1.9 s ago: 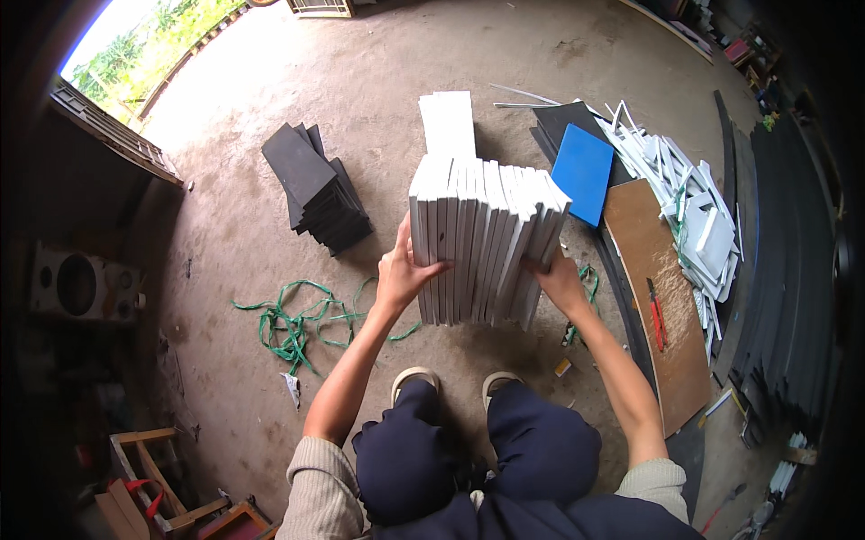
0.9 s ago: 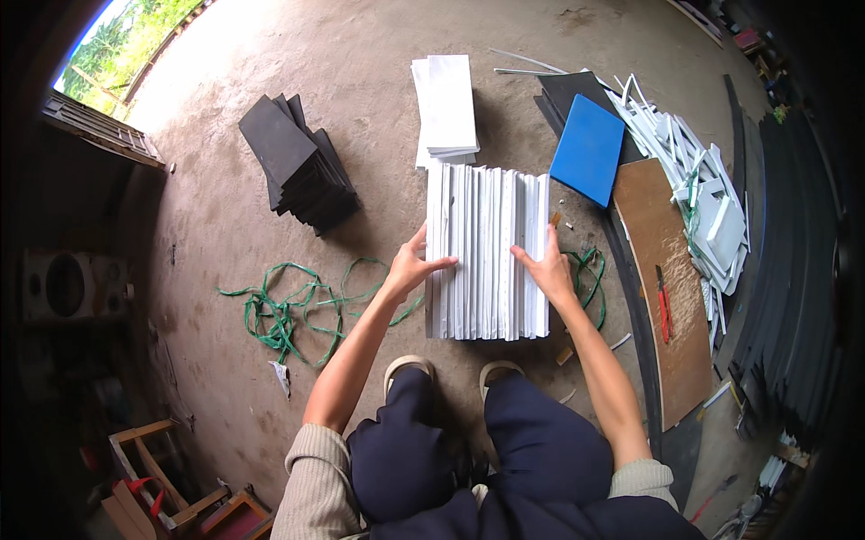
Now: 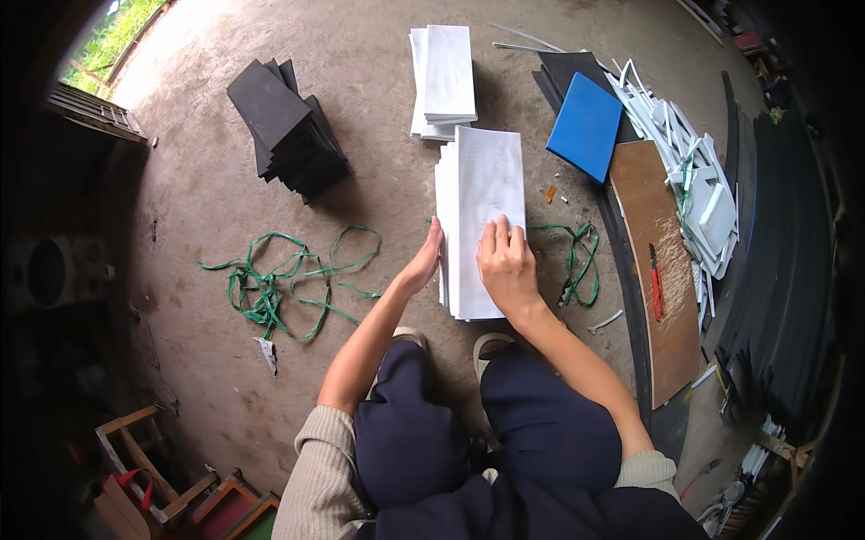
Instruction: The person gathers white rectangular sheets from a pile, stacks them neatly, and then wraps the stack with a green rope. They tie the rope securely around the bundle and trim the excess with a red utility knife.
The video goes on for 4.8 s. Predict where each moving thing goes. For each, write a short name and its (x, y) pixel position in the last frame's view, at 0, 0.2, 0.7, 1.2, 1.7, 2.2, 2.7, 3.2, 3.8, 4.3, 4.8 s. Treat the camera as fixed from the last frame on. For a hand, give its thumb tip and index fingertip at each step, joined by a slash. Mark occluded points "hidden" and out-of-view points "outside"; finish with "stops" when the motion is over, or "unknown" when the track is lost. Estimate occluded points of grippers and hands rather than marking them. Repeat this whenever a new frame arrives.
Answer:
green rope: (574, 236) (574, 236) (554, 226) (541, 240) (483, 194) (517, 208) (511, 197) (519, 167) (499, 169) (508, 183) (532, 173)
left hand: (434, 220)/(451, 225) (452, 221)/(450, 222) (498, 219)/(493, 162) (511, 240)/(511, 189) (477, 208)/(478, 169) (416, 254)/(410, 242) (396, 228)/(385, 235) (497, 194)/(479, 182) (508, 185)/(499, 182) (508, 199)/(493, 192) (492, 203)/(495, 197)
right hand: (488, 246)/(493, 224) (501, 249)/(501, 225) (567, 236)/(566, 225) (545, 238)/(551, 238) (491, 194)/(499, 198) (483, 217)/(493, 215) (483, 212)/(494, 209) (532, 180)/(512, 183) (509, 198)/(502, 189) (528, 201)/(530, 196) (714, 153)/(705, 177)

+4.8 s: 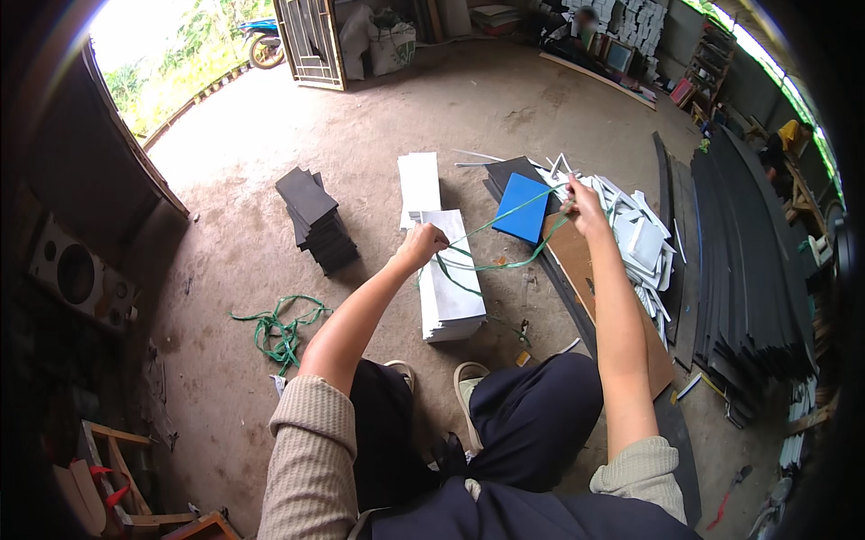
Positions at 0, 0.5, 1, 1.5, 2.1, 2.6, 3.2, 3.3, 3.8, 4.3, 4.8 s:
stack of white rectangular sheets: (449, 277) (449, 277) (449, 277) (449, 277) (448, 277) (438, 276) (411, 278) stops
green rope: (473, 235) (455, 231) (455, 254) (458, 250) (447, 265) (440, 252) (421, 266) (417, 266) stops
left hand: (444, 246)/(445, 244) (445, 237)/(444, 235) (422, 256)/(423, 247) (437, 242)/(429, 253) (443, 268)/(436, 264) (436, 255)/(427, 255) (411, 258)/(410, 252) (409, 262)/(409, 256) (380, 285)/(376, 281) (388, 284)/(371, 282) (363, 273)/(354, 284)
right hand: (568, 173)/(569, 190) (519, 220)/(535, 199) (501, 239)/(503, 241) (483, 228)/(486, 228) (457, 263)/(456, 262) (447, 251)/(450, 257) (416, 265)/(414, 273) (416, 270)/(415, 274) (431, 284)/(430, 277) (429, 281)/(432, 274) (464, 233)/(458, 245)

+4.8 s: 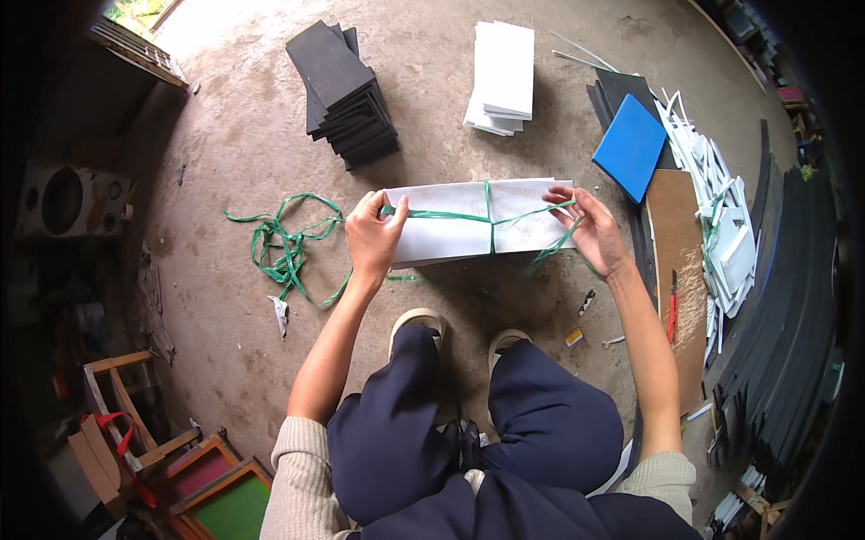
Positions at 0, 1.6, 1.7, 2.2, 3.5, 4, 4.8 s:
stack of white rectangular sheets: (478, 221) (478, 226) (477, 226) (474, 214) (476, 191) (475, 205) (475, 205)
green rope: (488, 220) (487, 227) (486, 227) (480, 210) (492, 192) (486, 195) (485, 193)
left hand: (405, 201)/(387, 216) (382, 227)/(388, 229) (387, 230)/(391, 228) (394, 233)/(395, 228) (384, 171)/(373, 179) (460, 175)/(444, 185) (486, 211)/(475, 207)
right hand: (581, 187)/(565, 200) (556, 227)/(550, 221) (555, 229)/(549, 220) (554, 223)/(546, 220) (559, 191)/(570, 201) (522, 184)/(518, 195) (486, 194)/(491, 189)

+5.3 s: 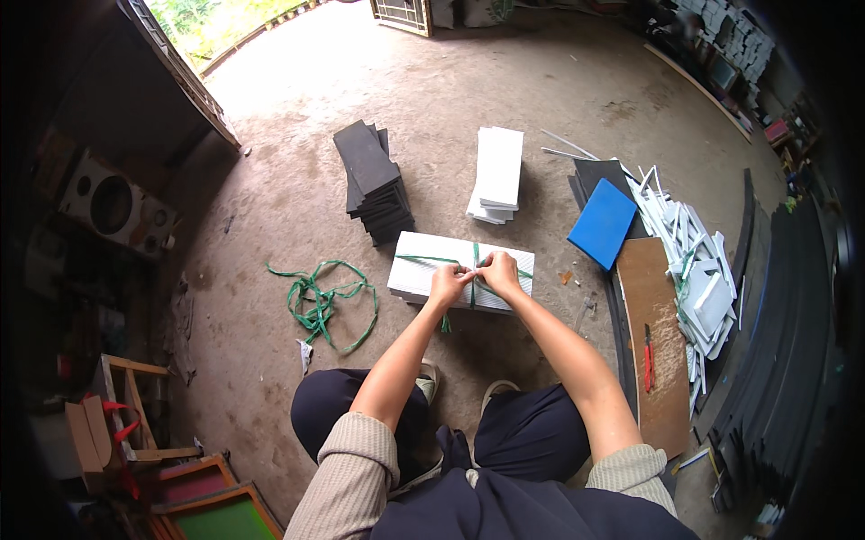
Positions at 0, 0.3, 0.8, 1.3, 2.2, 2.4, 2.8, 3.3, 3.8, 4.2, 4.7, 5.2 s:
green rope: (474, 270) (475, 269) (478, 263) (470, 254) (477, 259) (479, 256) (488, 263) (491, 267) (493, 271) (498, 265) (507, 264) (496, 264)
left hand: (475, 273)/(468, 273) (475, 274)/(466, 275) (471, 260)/(464, 267) (460, 249)/(461, 254) (453, 241)/(451, 238) (462, 249)/(459, 245) (485, 264)/(482, 263) (495, 268)/(490, 270) stops
right hand: (477, 271)/(486, 269) (478, 269)/(482, 265) (485, 265)/(485, 263) (473, 255)/(473, 253) (488, 258)/(494, 254) (489, 252)/(486, 257) (496, 253)/(486, 255) (506, 258)/(506, 256) (488, 284)/(502, 282) (507, 256)/(507, 261) (535, 247)/(529, 240) (560, 202)/(553, 211)

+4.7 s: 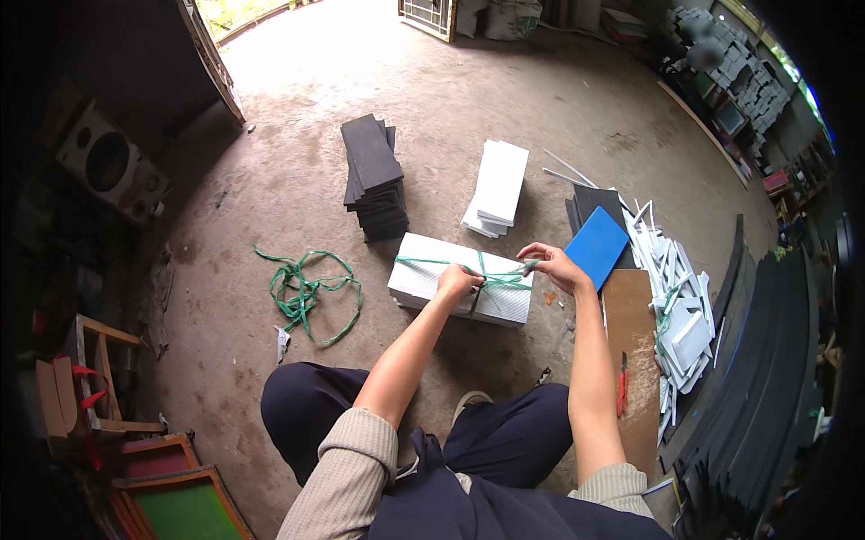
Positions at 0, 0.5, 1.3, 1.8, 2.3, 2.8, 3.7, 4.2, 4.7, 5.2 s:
green rope: (495, 278) (485, 277) (481, 277) (474, 268) (476, 268) (473, 268) (470, 270) (471, 265) (468, 273) (475, 282)
left hand: (482, 280)/(479, 279) (477, 281)/(476, 282) (482, 283)/(477, 285) (452, 254)/(444, 253) (461, 256)/(457, 251) (471, 263)/(470, 262) (467, 267)/(459, 262) (461, 255)/(462, 261) (458, 254)/(453, 253) (451, 246)/(428, 245)
right hand: (525, 264)/(520, 257) (556, 224)/(548, 232) (490, 283)/(498, 285) (487, 259)/(483, 265) (489, 262)/(488, 269) (474, 247)/(480, 263) (473, 266)/(473, 262) (470, 254)/(466, 248) (471, 261)/(477, 263) (496, 294)/(503, 299)

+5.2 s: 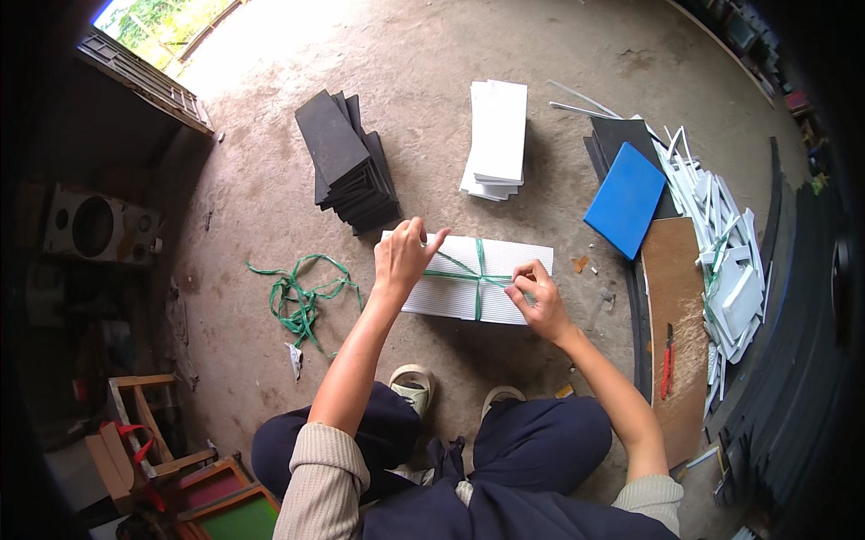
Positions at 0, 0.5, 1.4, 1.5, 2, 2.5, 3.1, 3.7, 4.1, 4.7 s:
left hand: (445, 232)/(417, 235) (490, 240)/(481, 242) (474, 228)/(459, 245) (468, 235)/(463, 253) (473, 273)/(476, 273) (454, 243)/(451, 262) (455, 244)/(446, 252) (482, 281)/(484, 284) (480, 279)/(478, 279) (474, 275)/(474, 271)
right hand: (508, 291)/(518, 294) (477, 282)/(485, 292) (492, 298)/(493, 300) (503, 292)/(509, 287) (506, 234)/(509, 235) (489, 284)/(500, 287) (512, 301)/(510, 298) (489, 254)/(479, 253) (495, 276)/(490, 272) (486, 275)/(480, 255)

